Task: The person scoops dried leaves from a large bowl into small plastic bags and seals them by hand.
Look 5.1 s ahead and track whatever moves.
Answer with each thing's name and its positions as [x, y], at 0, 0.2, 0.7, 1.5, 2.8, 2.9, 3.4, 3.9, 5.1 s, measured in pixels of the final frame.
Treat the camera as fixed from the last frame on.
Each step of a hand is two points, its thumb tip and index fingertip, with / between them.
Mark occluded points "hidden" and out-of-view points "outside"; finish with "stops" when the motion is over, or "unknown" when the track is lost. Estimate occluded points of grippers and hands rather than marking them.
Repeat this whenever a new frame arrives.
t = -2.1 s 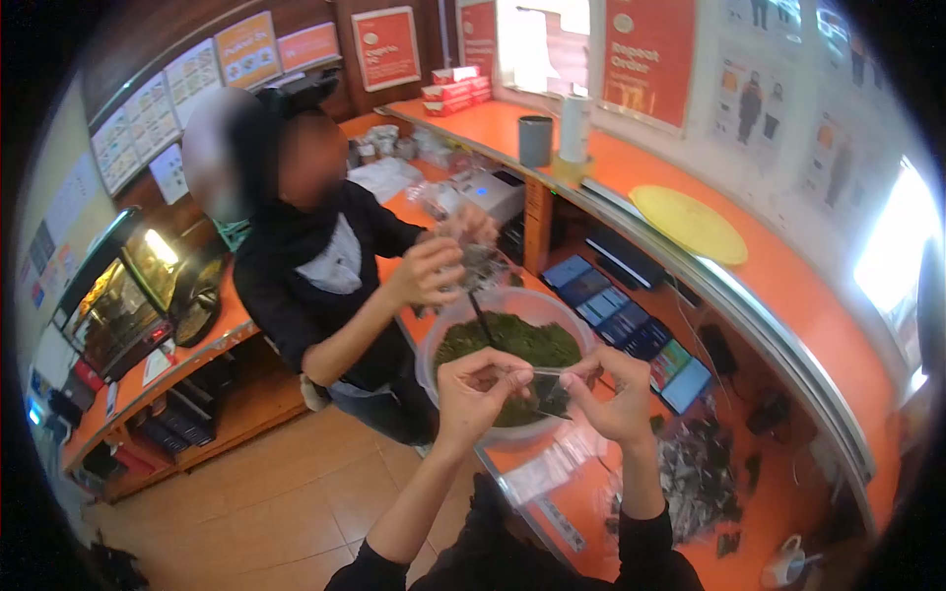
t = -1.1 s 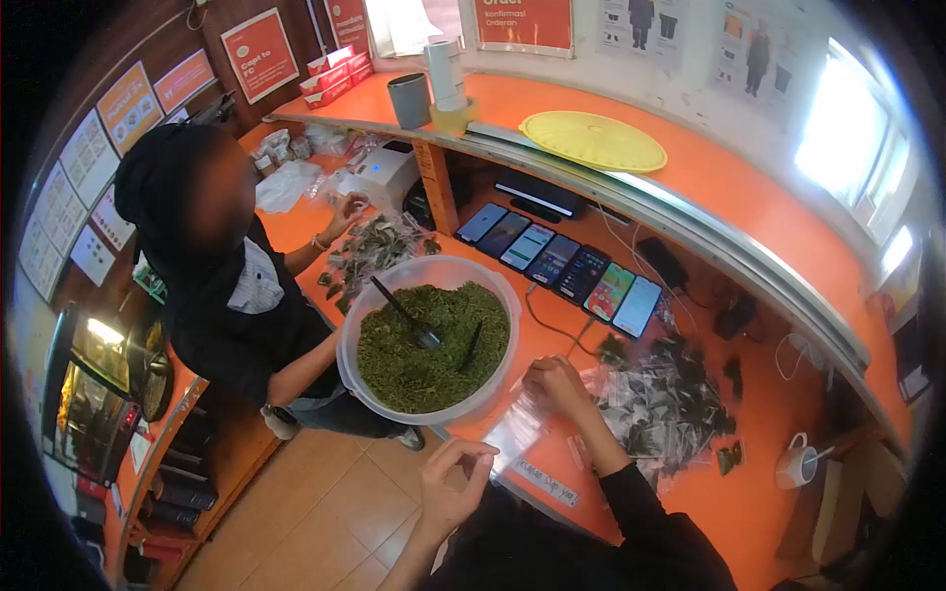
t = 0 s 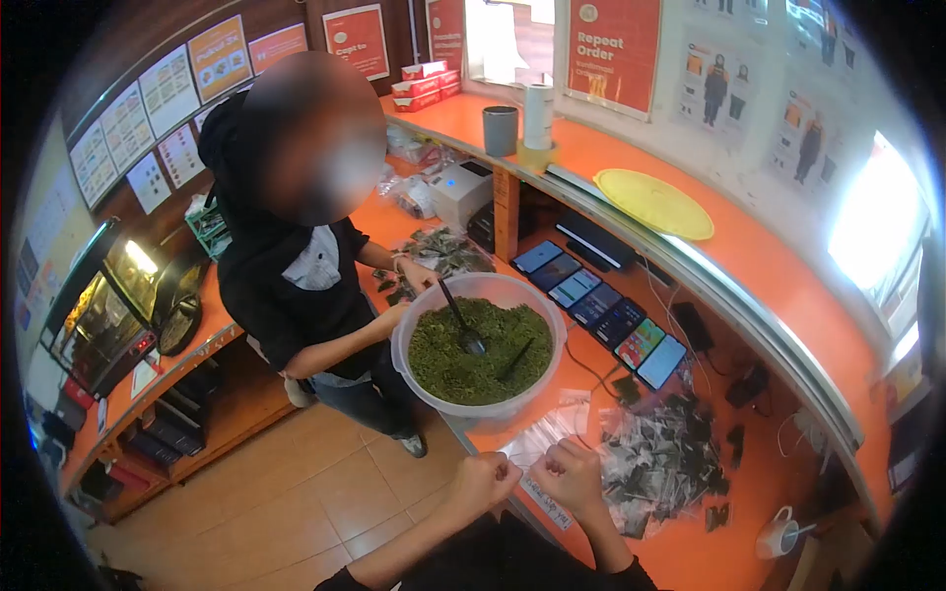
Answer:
black plastic spoon: [516, 359] [516, 359] [516, 359] [478, 345] hidden hidden hidden [516, 355] [516, 355]
small clear zip bag: [523, 465] [514, 457] [481, 457] [354, 399] [461, 348] [453, 347] [474, 374] [502, 410] hidden
left hand: [513, 471]/[507, 464] [514, 466]/[500, 430] [494, 470]/[475, 430] [367, 404]/[344, 374] [475, 355]/[454, 320] [470, 350]/[446, 318] [458, 359]/[451, 351] [497, 395]/[497, 387] [525, 464]/[535, 462]
right hand: [542, 458]/[554, 466] [534, 453]/[538, 446] [491, 447]/[499, 443] [499, 330]/[489, 325] [525, 370]/[523, 362] [516, 364]/[508, 354] [491, 358]/[495, 350] [513, 397]/[516, 390] [582, 430]/[583, 421]

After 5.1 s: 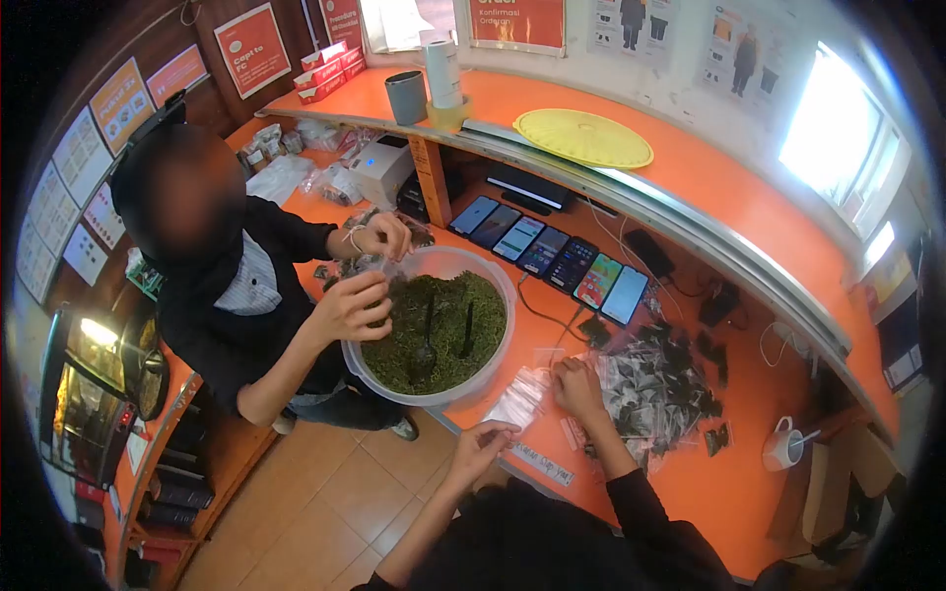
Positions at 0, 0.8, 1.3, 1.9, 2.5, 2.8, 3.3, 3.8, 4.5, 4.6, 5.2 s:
black plastic spoon: [467, 329] [467, 329] [467, 329] [467, 329] [467, 329] [464, 342] [462, 329] [437, 286] [456, 311] [458, 314] [471, 330]
small clear zip bag: [547, 372] [532, 410] [543, 427] [540, 419] [500, 428] [480, 441] [423, 441] [420, 337] [401, 327] [408, 332] [415, 374]
left hand: [508, 434]/[518, 429] [529, 409]/[532, 409] [546, 431]/[537, 434] [544, 440]/[537, 393] [523, 434]/[507, 405] [507, 444]/[488, 418] [455, 452]/[415, 412] [438, 345]/[404, 301] [430, 326]/[392, 299] [425, 327]/[396, 305] [400, 358]/[397, 354]
right hand: [558, 383]/[557, 374] [543, 406]/[547, 398] [548, 431]/[550, 427] [557, 410]/[555, 405] [523, 381]/[520, 367] [484, 332]/[472, 328] [465, 311]/[466, 309] [466, 268]/[465, 262] [434, 350]/[414, 309] [423, 346]/[413, 315] [422, 353]/[425, 350]

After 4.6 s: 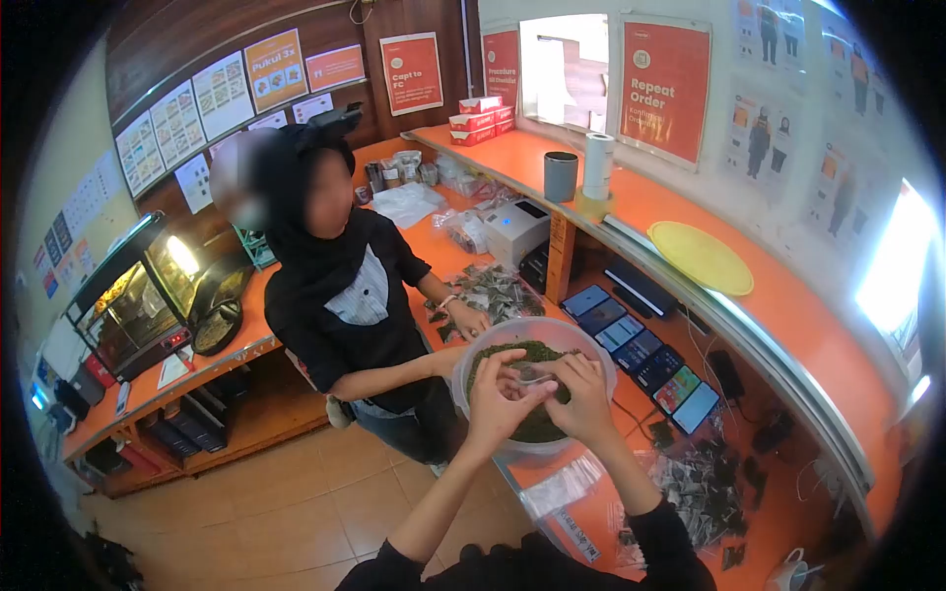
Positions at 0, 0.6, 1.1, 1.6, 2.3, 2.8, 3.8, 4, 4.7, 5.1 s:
small clear zip bag: [528, 384] [528, 419] [527, 426] [540, 441] hidden hidden hidden hidden hidden hidden
small clear zip bag: hidden hidden hidden hidden hidden [595, 464] [605, 482] [605, 489] [602, 492] [603, 477]
left hand: [546, 384]/[525, 358] [519, 403]/[516, 399] [527, 410]/[526, 405] [536, 420]/[531, 419] [568, 572]/[586, 573] [205, 456]/[199, 409] [595, 470]/[600, 469] [597, 478]/[602, 473] [597, 497]/[583, 505] [596, 494]/[596, 454]
right hand: [535, 400]/[537, 371] [543, 404]/[546, 402] [540, 410]/[546, 406] [554, 426]/[562, 422] [692, 459]/[700, 450] [603, 467]/[605, 463] [602, 488]/[606, 483] [602, 494]/[606, 491] [599, 496]/[604, 497] [616, 477]/[618, 469]

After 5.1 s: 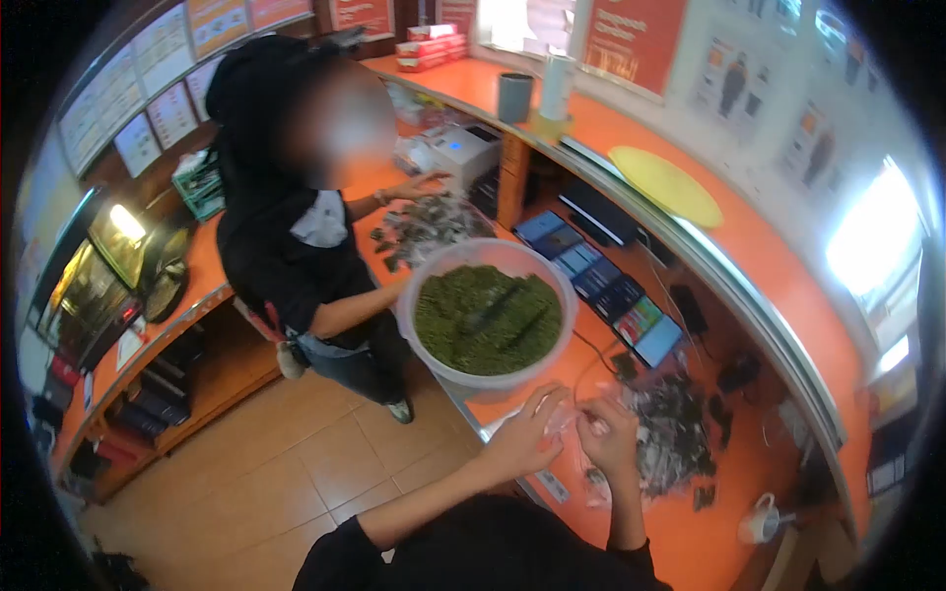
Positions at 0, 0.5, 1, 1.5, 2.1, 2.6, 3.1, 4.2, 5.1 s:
black plastic spoon: [522, 328] [522, 328] [501, 320] [495, 327] [532, 292] [509, 297] hidden hidden [525, 331]
small clear zip bag: [569, 414] [552, 417] [463, 430] [389, 414] [454, 313] [452, 315] [472, 317] [504, 344] hidden
left hand: [563, 433]/[560, 388] [556, 443]/[548, 394] [484, 440]/[469, 402] [407, 421]/[380, 389] [470, 324]/[448, 278] [468, 326]/[442, 287] [485, 324]/[471, 296] [485, 316]/[486, 313] [538, 423]/[552, 419]
right hand: [583, 413]/[585, 405] [560, 416]/[565, 408] [534, 312]/[527, 307] [498, 324]/[492, 325] [554, 283]/[550, 287] [557, 302]/[556, 288] [482, 328]/[483, 304] [536, 331]/[545, 331] [567, 394]/[574, 390]

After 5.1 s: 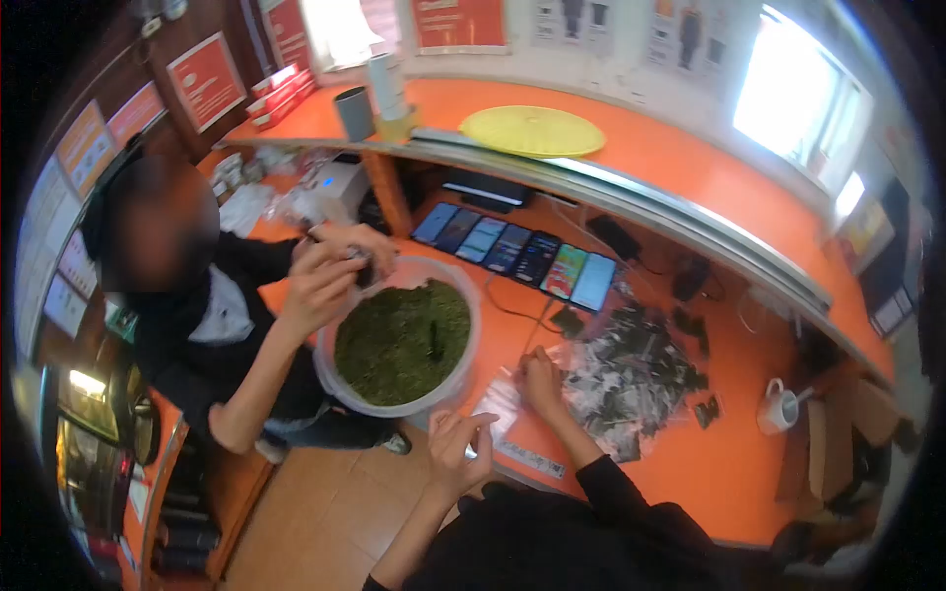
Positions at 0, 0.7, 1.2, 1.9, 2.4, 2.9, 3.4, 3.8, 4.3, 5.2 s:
black plastic spoon: [435, 341] [435, 341] [435, 341] [435, 341] [431, 346] [427, 350] [388, 313] hidden hidden hidden
small clear zip bag: [513, 384] [515, 416] [497, 406] [456, 436] [380, 462] [333, 393] [379, 347] [356, 353] [367, 372] [386, 401]
left hand: [481, 425]/[490, 418] [508, 409]/[501, 421] [492, 428]/[484, 419] [475, 441]/[448, 410] [399, 462]/[369, 437] [351, 396]/[312, 363] [396, 358]/[368, 326] [375, 361]/[343, 329] [357, 365]/[344, 344] [367, 387]/[365, 382]
right hand: [519, 373]/[524, 367] [514, 422]/[520, 419] [515, 403]/[523, 400] [460, 380]/[457, 368] [424, 321]/[411, 315] [428, 342]/[428, 341] [415, 294]/[415, 285] [434, 334]/[425, 327] [374, 358]/[368, 350] [391, 384]/[393, 378]

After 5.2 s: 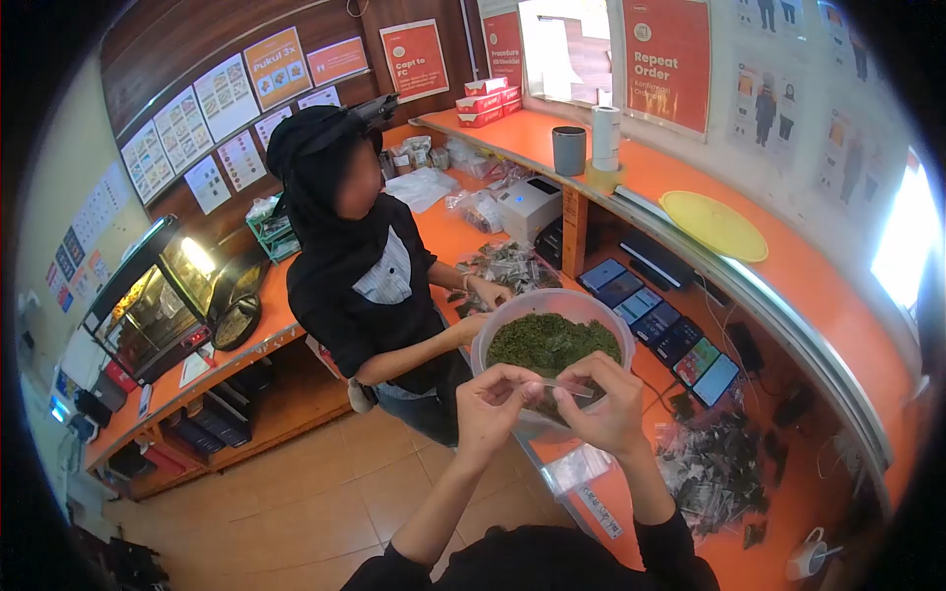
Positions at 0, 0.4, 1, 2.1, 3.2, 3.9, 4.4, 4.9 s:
small clear zip bag: [550, 399] [554, 404] [555, 422] hidden hidden hidden hidden hidden
small clear zip bag: hidden hidden hidden [602, 449] [630, 437] [631, 445] [627, 445] [579, 464]
left hand: [537, 382]/[536, 378] [536, 388]/[534, 379] [553, 403]/[553, 402] [598, 476]/[594, 442] [624, 429]/[623, 421] [623, 459]/[612, 459] [621, 464]/[618, 421] [586, 475]/[580, 443]
right hand: [564, 387]/[571, 382] [575, 396]/[582, 391] [564, 408]/[575, 401] [609, 449]/[617, 428] [633, 437]/[636, 432] [646, 449]/[653, 455] [662, 450]/[662, 446] [585, 386]/[581, 376]

